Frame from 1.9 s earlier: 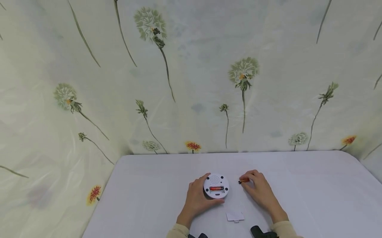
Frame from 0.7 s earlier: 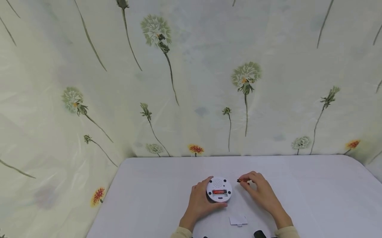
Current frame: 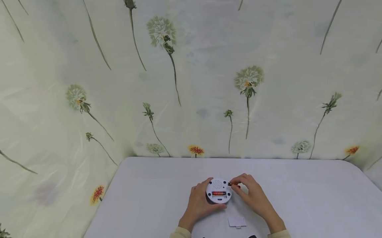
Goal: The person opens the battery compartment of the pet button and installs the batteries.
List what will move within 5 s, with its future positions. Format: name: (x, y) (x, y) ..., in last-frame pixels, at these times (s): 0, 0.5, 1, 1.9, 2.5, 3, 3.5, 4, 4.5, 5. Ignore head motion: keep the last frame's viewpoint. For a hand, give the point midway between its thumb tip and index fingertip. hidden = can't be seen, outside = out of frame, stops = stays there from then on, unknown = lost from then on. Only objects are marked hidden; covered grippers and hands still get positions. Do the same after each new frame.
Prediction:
red and orange battery: (234, 184) (230, 186) (226, 188) (221, 192) (219, 193) stops
right hand: (237, 182) (233, 185) (229, 187) (224, 190) (221, 193) (222, 194) (221, 188) (220, 181) (220, 181) unknown

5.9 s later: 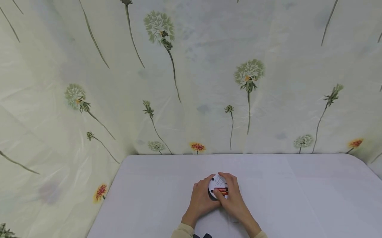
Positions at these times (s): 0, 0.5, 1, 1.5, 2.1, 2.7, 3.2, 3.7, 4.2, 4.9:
right hand: (223, 179) (222, 179) (222, 179) (223, 179) (224, 179) (235, 178) (241, 205) (242, 214) (244, 216) (243, 210)

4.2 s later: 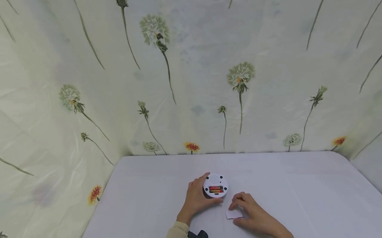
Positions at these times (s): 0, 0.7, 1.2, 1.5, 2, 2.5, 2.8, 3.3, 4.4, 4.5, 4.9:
white plastic battery cover: (234, 214) (234, 208) (234, 205) (232, 201) (228, 196) (228, 195) (226, 194) (221, 193) (216, 190) stops
right hand: (237, 212) (236, 206) (236, 203) (236, 199) (233, 194) (231, 194) (230, 193) (226, 193) (223, 190) stops

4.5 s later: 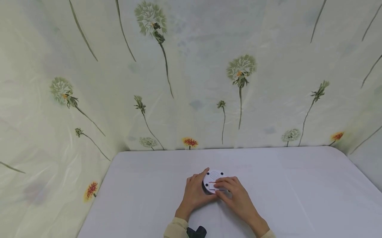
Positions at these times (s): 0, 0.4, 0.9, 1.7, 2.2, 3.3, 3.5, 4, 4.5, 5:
right hand: (222, 187) (222, 186) (221, 186) (226, 177) (226, 177) (225, 177) (225, 177) (230, 178) (227, 182) (231, 178)

